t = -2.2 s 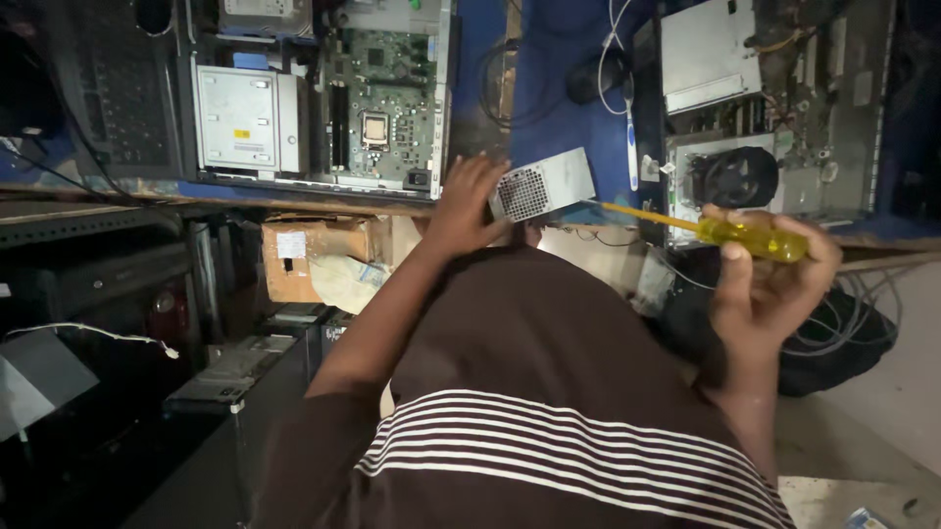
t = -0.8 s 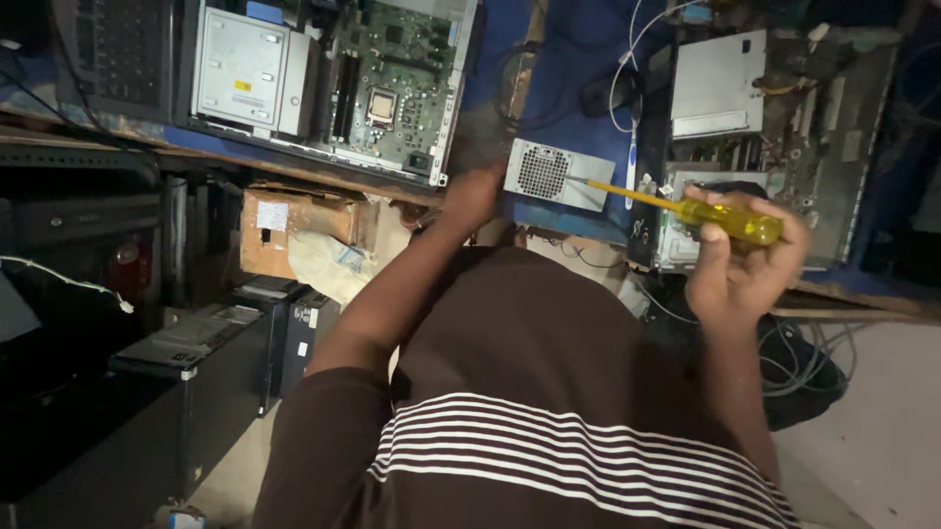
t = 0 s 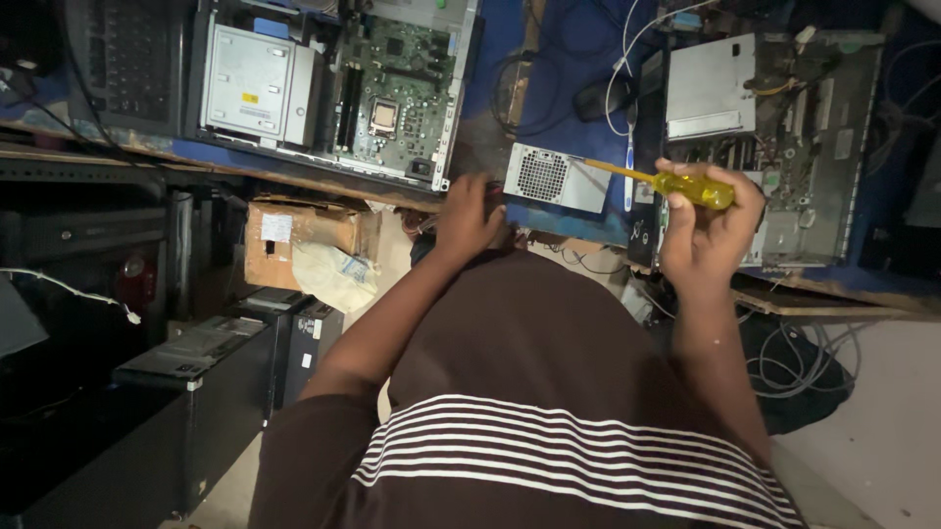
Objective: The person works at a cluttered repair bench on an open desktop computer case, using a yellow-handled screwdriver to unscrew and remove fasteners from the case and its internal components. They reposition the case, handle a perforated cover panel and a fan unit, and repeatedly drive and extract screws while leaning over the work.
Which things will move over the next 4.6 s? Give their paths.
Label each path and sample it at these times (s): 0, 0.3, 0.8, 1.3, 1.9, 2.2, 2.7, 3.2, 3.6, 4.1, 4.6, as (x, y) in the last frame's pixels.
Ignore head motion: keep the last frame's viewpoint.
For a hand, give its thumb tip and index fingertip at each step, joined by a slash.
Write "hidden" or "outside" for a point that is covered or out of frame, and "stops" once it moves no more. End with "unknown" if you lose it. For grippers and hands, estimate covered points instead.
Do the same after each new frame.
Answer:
yellow-handled screwdriver: (665, 182) (659, 181) (617, 156) (605, 128) (608, 141) (628, 145) (630, 153) (634, 153) (633, 140) (649, 146) (642, 156)
grey power supply unit with perforated grille and cables: (559, 178) (558, 177) (602, 167) stops
left hand: (502, 210)/(486, 175) (514, 199)/(507, 163) (606, 164)/(616, 149) (598, 147)/(592, 141) (598, 155)/(603, 148) (607, 164)/(617, 152) (609, 173)/(618, 161) (607, 165)/(621, 153) (617, 162)/(616, 150) (619, 163)/(637, 149) (617, 174)/(633, 159)
right hand: (675, 194)/(714, 170) (672, 192)/(702, 163) (665, 223)/(667, 183) (692, 456)/(680, 437) (664, 223)/(694, 172) (661, 120)/(651, 126) (653, 127)/(659, 171) (644, 153)/(676, 146) (678, 105)/(661, 150) (669, 126)/(668, 127) (672, 153)/(696, 184)

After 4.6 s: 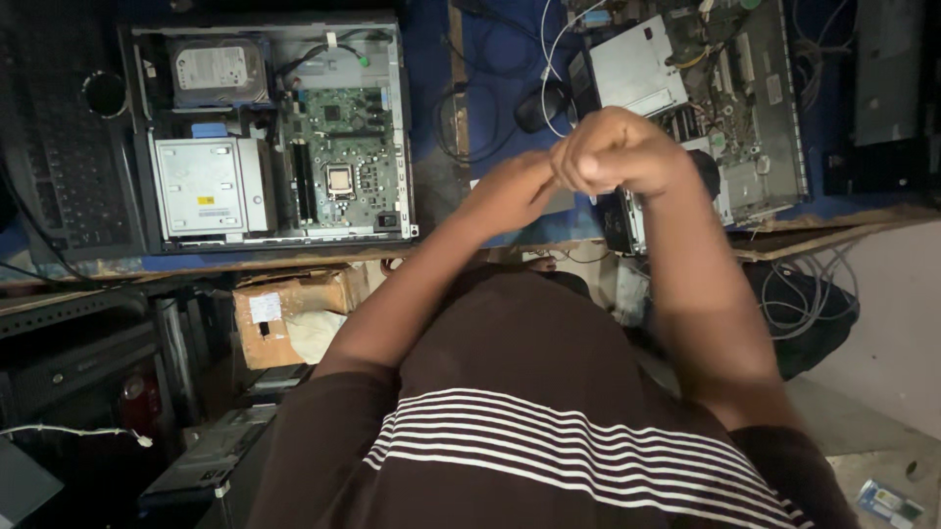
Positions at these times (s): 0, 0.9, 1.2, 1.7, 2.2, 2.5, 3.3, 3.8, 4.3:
yellow-handled screwdriver: (570, 166) (575, 154) (577, 165) (579, 149) (585, 154) (599, 163) (587, 153) (597, 154) (605, 166)
left hand: (557, 185)/(567, 169) (565, 171)/(571, 161) (569, 178)/(572, 162) (567, 167)/(569, 148) (561, 173)/(574, 153) (577, 175)/(561, 159) (572, 164)/(563, 151) (528, 171)/(534, 164) (526, 168)/(532, 160)
right hand: (590, 162)/(624, 181) (591, 116)/(588, 155) (531, 165)/(586, 151) (602, 120)/(595, 130) (608, 123)/(606, 158) (583, 137)/(624, 136) (578, 157)/(599, 127) (600, 164)/(621, 128) (606, 177)/(653, 134)

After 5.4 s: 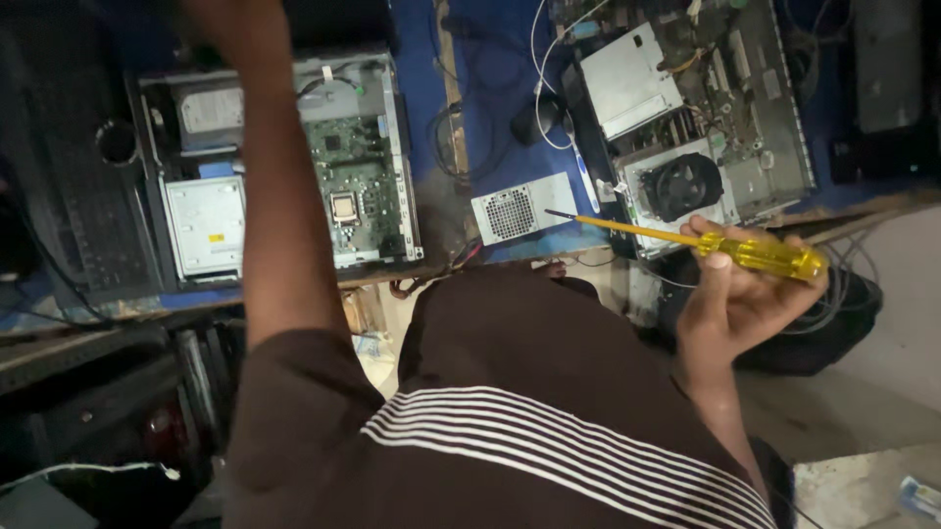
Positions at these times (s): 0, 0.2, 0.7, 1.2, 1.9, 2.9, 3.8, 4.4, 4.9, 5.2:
yellow-handled screwdriver: (703, 244) (689, 244) (630, 233) (613, 224) (593, 240) (564, 216) (559, 251) (577, 243) (587, 224) (587, 229)
right hand: (716, 252)/(788, 244) (696, 251)/(763, 239) (630, 242)/(665, 201) (612, 232)/(641, 197) (630, 233)/(609, 245) (571, 221)/(592, 232) (581, 247)/(607, 249) (598, 255)/(599, 250) (570, 229)/(601, 210) (605, 210)/(619, 239)

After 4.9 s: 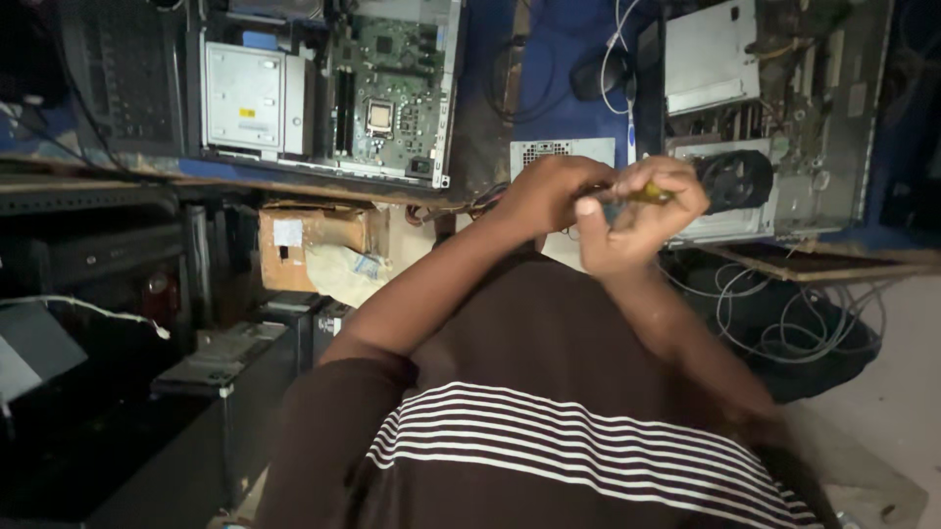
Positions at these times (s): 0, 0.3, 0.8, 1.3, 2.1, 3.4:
yellow-handled screwdriver: (625, 193) (623, 199) (631, 177) (630, 174) (631, 190) (678, 232)
left hand: (604, 199)/(615, 178) (607, 204)/(616, 193) (606, 193)/(623, 172) (611, 191)/(610, 170) (565, 196)/(578, 177) (564, 186)/(567, 176)
right hand: (610, 189)/(646, 179) (651, 179)/(655, 215) (655, 182)/(668, 160) (654, 188)/(669, 171) (615, 196)/(635, 175) (667, 238)/(694, 220)

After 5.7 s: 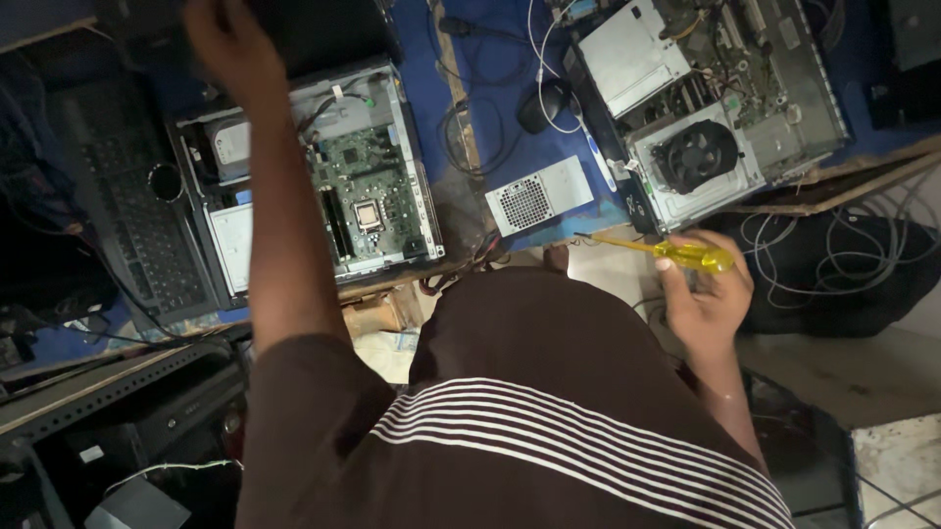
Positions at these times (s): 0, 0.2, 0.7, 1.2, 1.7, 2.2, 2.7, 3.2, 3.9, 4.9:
yellow-handled screwdriver: (665, 251) (656, 251) (600, 197) (562, 200) (563, 204) (559, 212) (567, 227) (537, 214) (530, 214) (522, 228)
grey power supply unit with perforated grille and cables: (538, 197) (538, 197) (538, 197) (538, 197) (538, 197) (538, 197) (538, 197) (518, 195) (501, 207) (510, 212)
right hand: (663, 260)/(673, 241) (655, 260)/(664, 242) (601, 206)/(598, 186) (560, 212)/(557, 190) (561, 216)/(557, 194) (558, 227)/(542, 199) (583, 223)/(578, 238) (523, 204)/(556, 224) (526, 211)/(560, 209) (527, 239)/(547, 228)

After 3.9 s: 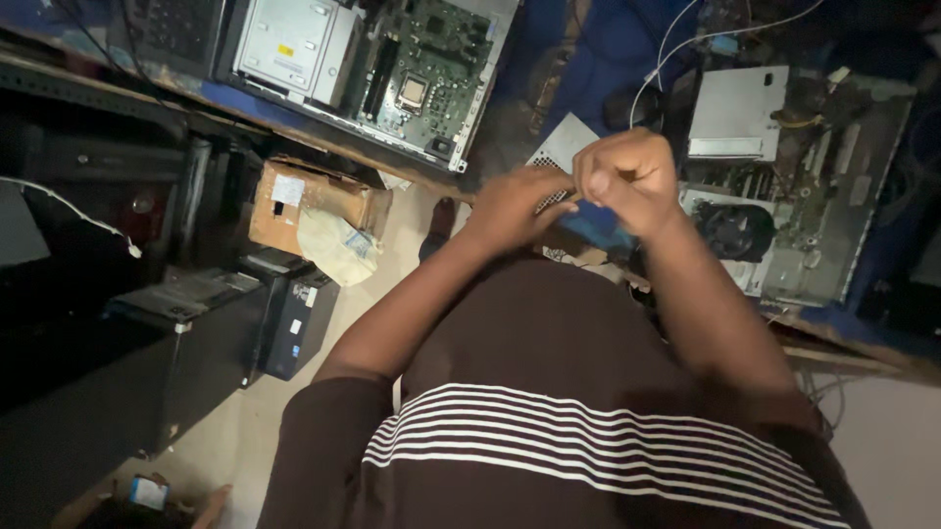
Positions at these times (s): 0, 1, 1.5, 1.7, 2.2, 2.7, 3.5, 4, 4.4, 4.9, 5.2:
yellow-handled screwdriver: (591, 184) (575, 192) (590, 207) (587, 207) (592, 208) (602, 213) (601, 219) (594, 224) (600, 223) (600, 208) (589, 197)
grey power supply unit with perforated grille and cables: (568, 162) (561, 178) (565, 180) (567, 178) (566, 178) (561, 181) (562, 191) (568, 187) (581, 177) (590, 171) (569, 130)
left hand: (567, 212)/(565, 183) (519, 190)/(540, 139) (513, 227)/(484, 210) (515, 218)/(499, 225) (500, 200)/(529, 210) (497, 195)/(509, 198) (465, 223)/(449, 225) (506, 167)/(505, 132) (530, 138)/(526, 108) (532, 144)/(535, 116) (555, 208)/(578, 182)
right hand: (595, 176)/(614, 199) (578, 201)/(591, 209) (630, 195)/(607, 211) (629, 195)/(608, 212) (630, 192)/(616, 215) (642, 198)/(627, 222) (639, 209)/(621, 231) (624, 218)/(610, 239) (624, 217)/(606, 243) (628, 198)/(610, 230) (595, 199)/(590, 223)

